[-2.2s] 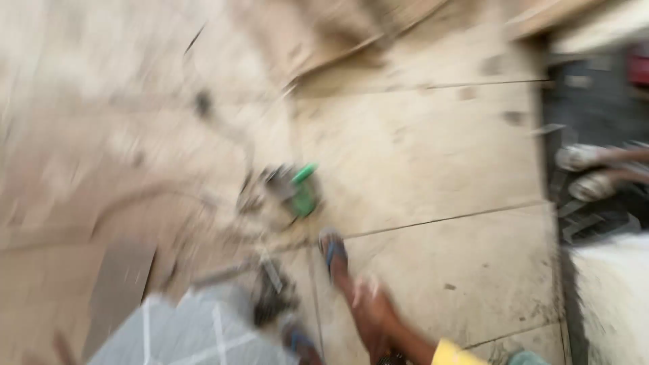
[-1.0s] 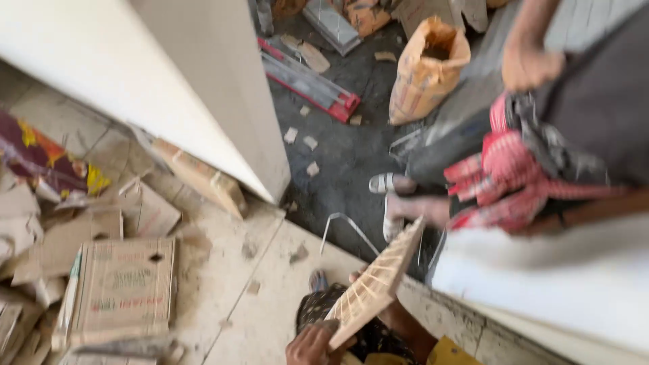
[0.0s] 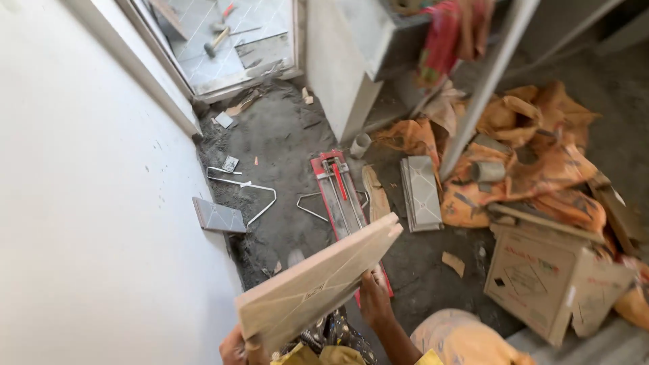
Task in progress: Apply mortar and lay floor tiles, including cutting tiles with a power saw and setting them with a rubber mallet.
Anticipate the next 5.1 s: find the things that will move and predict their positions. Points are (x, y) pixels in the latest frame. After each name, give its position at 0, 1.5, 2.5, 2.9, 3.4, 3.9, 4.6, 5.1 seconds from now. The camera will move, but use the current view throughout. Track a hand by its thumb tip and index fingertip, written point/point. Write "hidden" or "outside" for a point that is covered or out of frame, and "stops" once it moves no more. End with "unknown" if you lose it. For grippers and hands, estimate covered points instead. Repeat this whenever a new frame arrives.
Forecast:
notched gray patterned floor tile: (319, 284) outside outside outside outside outside (269, 57) (270, 63)
left hand: (260, 335)/(260, 318) outside outside outside unknown
right hand: (370, 275)/(357, 270) outside outside outside outside outside (240, 60)/(239, 62) (244, 72)/(242, 73)

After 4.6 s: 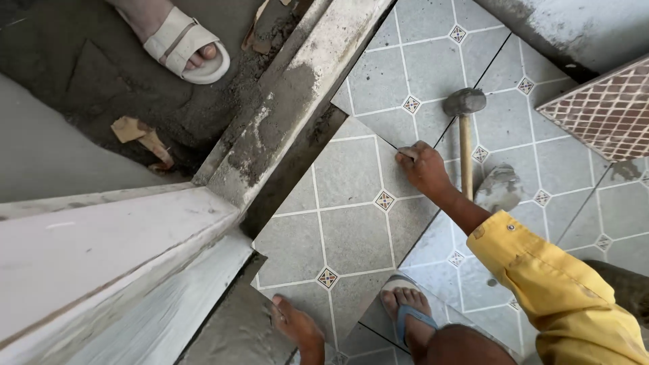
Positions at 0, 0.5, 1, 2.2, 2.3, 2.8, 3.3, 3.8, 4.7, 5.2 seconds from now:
notched gray patterned floor tile: (340, 225) (331, 215) (330, 207) (338, 206) (339, 206) (330, 195) (331, 195) (331, 208) (326, 201) (325, 197)
left hand: (276, 299)/(291, 300) (268, 283)/(269, 279) (269, 280)/(265, 284) (277, 273)/(280, 271) (278, 269)/(282, 268) (276, 264)/(283, 281) (273, 262)/(278, 274) (307, 276)/(282, 280) (311, 278)/(284, 277) (338, 289)/(304, 253)
right hand: (399, 156)/(400, 153) (377, 146)/(380, 143) (375, 143)/(380, 142) (376, 139)/(385, 138) (376, 139)/(386, 138) (373, 137)/(384, 137) (374, 134)/(385, 135) (372, 174)/(369, 157) (338, 185)/(347, 146) (296, 221)/(298, 180)

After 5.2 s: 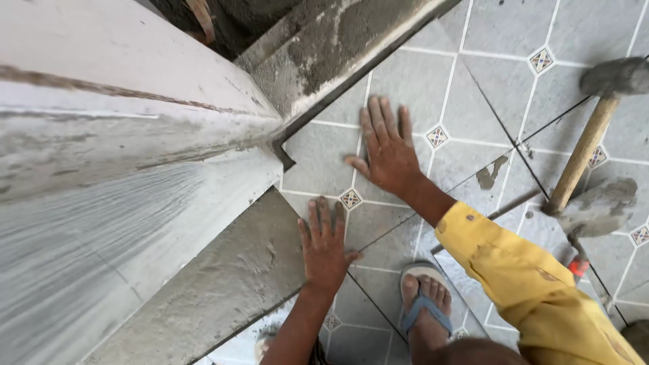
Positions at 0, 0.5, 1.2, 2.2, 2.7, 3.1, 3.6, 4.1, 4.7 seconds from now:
notched gray patterned floor tile: (390, 142) (387, 144) (387, 146) (405, 152) (443, 124) (414, 137) (391, 151) (391, 155) (396, 155)
rubber mallet with wooden handle: (595, 127) (595, 127) (595, 127) (595, 127) (595, 127) (595, 127) (595, 127) (599, 132) (471, 123)
right hand: (346, 157)/(366, 106) (343, 171)/(360, 118) (351, 184)/(366, 134) (461, 66)/(467, 52) (461, 72)/(480, 45) (452, 75)/(462, 46) (599, 140)/(637, 138) (566, 130)/(575, 139) (459, 147)/(461, 145)

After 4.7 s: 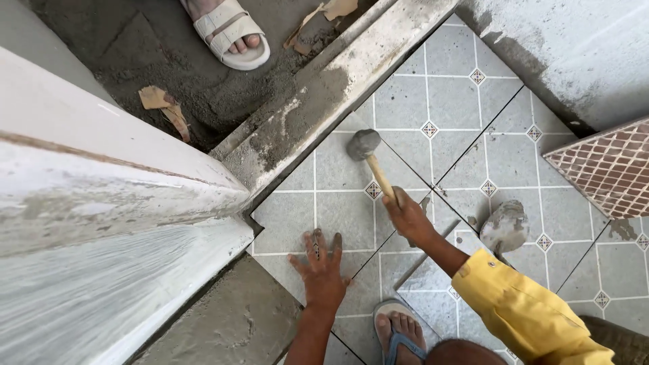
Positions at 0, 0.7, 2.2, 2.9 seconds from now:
rubber mallet with wooden handle: (381, 178) (382, 156) (397, 208) (391, 221)
left hand: (350, 284)/(336, 236) (350, 282)/(336, 236) (363, 271)/(341, 238) (362, 266)/(339, 241)
right hand: (382, 198)/(385, 197) (387, 177)/(389, 153) (402, 236)/(400, 214) (403, 251)/(402, 231)

